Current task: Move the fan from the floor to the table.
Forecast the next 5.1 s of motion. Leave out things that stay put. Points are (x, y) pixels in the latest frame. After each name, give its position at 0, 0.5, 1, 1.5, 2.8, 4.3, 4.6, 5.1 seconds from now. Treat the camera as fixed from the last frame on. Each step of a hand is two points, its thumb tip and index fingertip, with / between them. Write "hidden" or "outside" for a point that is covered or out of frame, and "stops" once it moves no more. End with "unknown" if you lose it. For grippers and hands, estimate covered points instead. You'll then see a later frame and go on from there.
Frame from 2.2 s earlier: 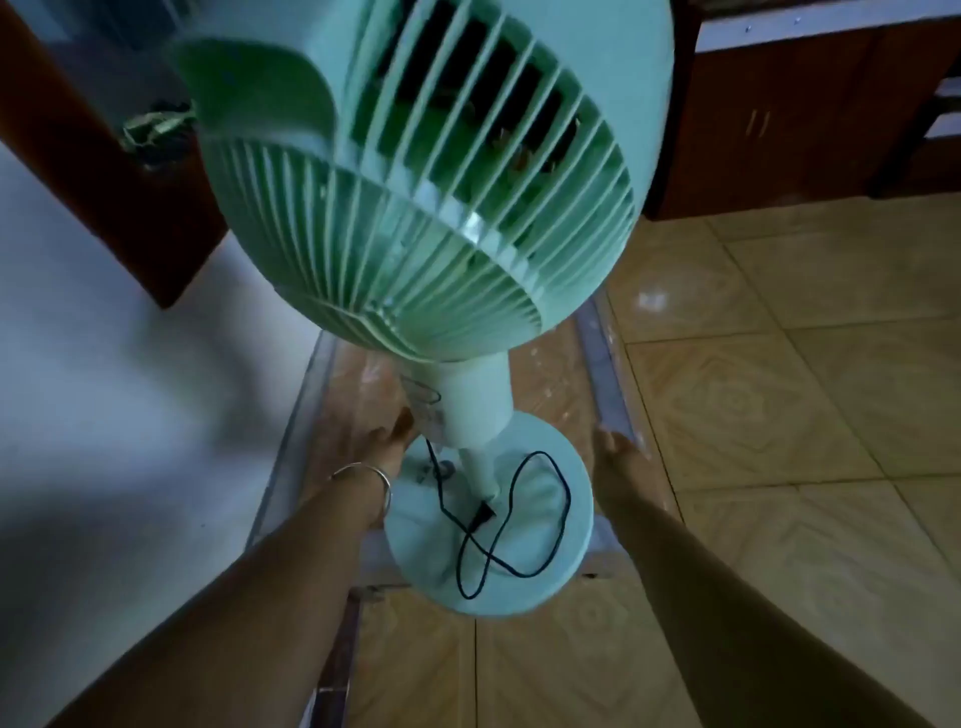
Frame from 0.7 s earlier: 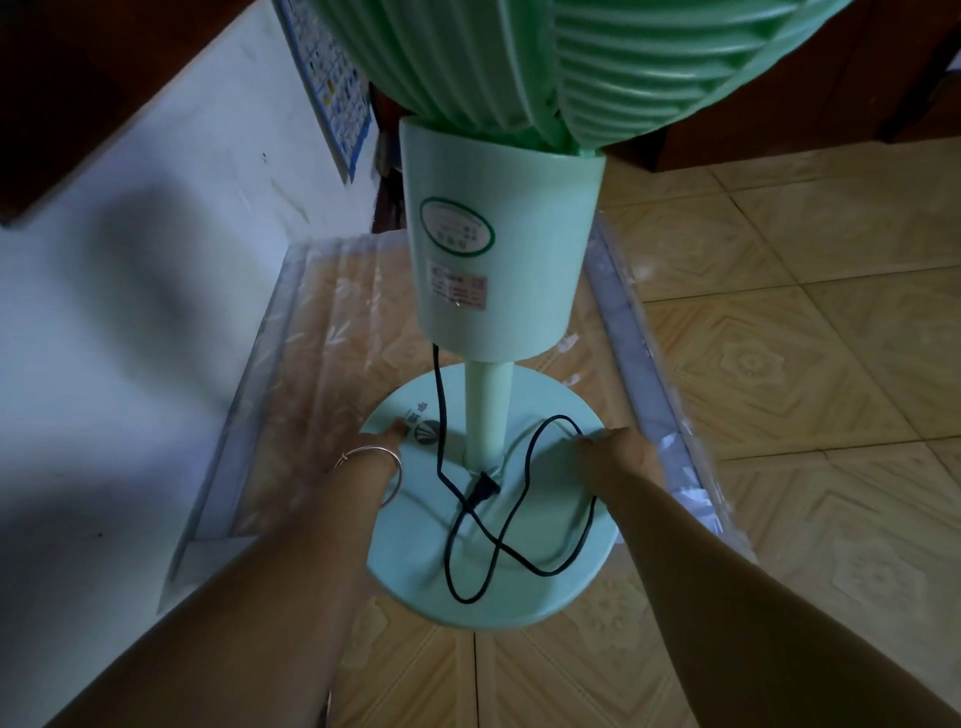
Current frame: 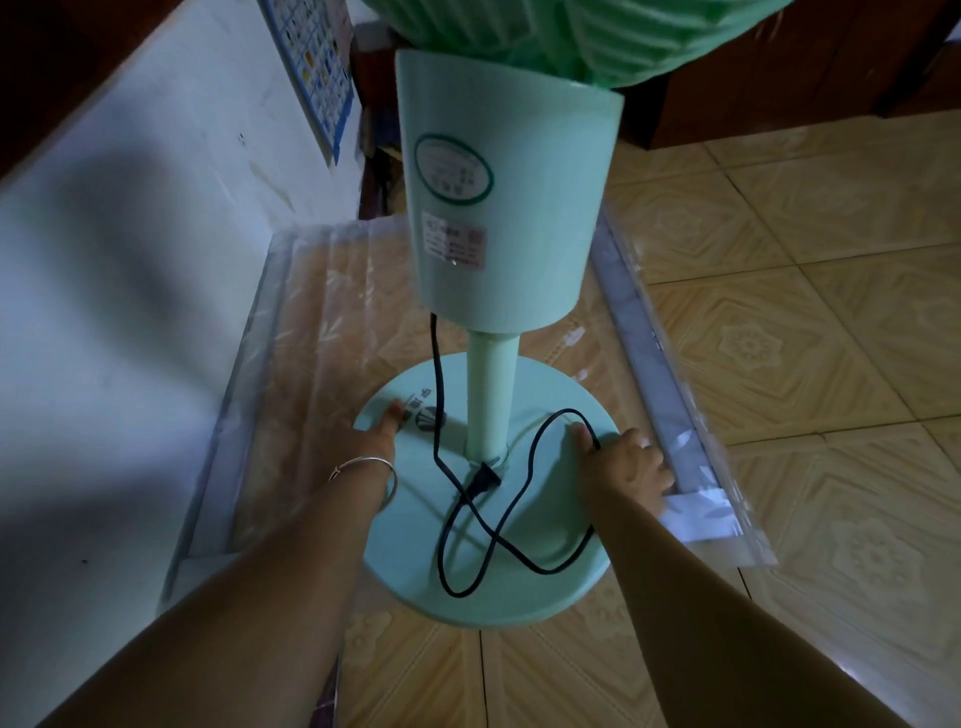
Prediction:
mint green electric fan: (500, 255) (712, 98) outside outside outside outside outside outside
black power cord with plug: (488, 515) (623, 381) outside outside outside outside outside outside
left hand: (405, 392)/(342, 413) (526, 224)/(470, 275) outside outside outside outside outside outside
right hand: (580, 420)/(631, 438) (759, 295)/(796, 353) outside outside outside outside outside outside

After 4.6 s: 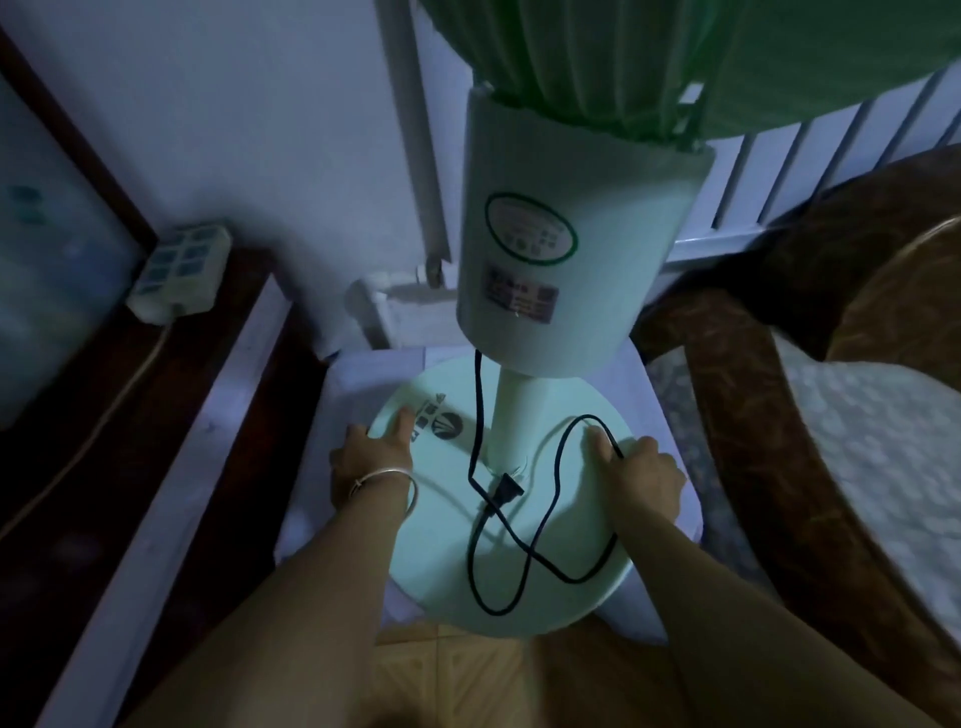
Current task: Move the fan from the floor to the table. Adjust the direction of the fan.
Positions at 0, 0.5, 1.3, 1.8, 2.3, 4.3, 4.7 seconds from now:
mint green electric fan: (548, 300) (553, 304) (530, 283) (529, 291) (523, 296) (515, 332) (517, 345)
black power cord with plug: (510, 522) (525, 492) (515, 484) (513, 485) (517, 481) (505, 468) (493, 468)
left hand: (406, 402)/(362, 427) (445, 398)/(412, 413) (445, 393)/(413, 412) (444, 398)/(404, 414) (416, 400)/(407, 390) outside/(420, 54) unknown
right hand: (598, 424)/(634, 453) (582, 413)/(609, 431) (584, 414)/(600, 418) (486, 404)/(501, 382) (482, 406)/(497, 385) outside outside

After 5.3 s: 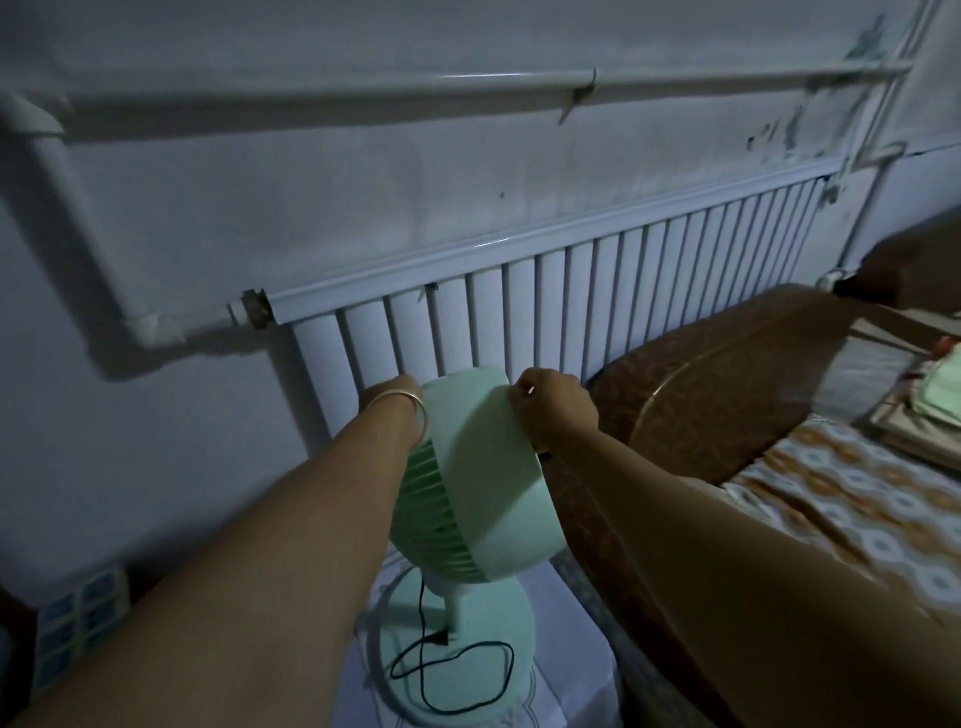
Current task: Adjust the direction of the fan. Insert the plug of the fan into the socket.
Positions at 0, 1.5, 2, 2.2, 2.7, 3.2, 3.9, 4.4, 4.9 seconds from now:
black power cord with plug: (438, 653) (438, 666) (437, 664) (437, 664) (437, 664) (384, 674) (220, 677) (220, 672) (237, 663)
left hand: (411, 385)/(417, 385) (426, 376)/(398, 393) (305, 494)/(313, 499) (299, 548)/(309, 552) (387, 676)/(390, 683) (356, 667)/(359, 667) (103, 678)/(105, 665) (89, 694)/(64, 703) (125, 676)/(119, 692)
right hand: (514, 380)/(515, 391) (524, 376)/(518, 369) (345, 510)/(321, 492) (343, 551)/(327, 538) (435, 668)/(428, 662) (393, 684)/(397, 688) (280, 664)/(273, 675) (271, 663)/(259, 663) (281, 654)/(279, 662)

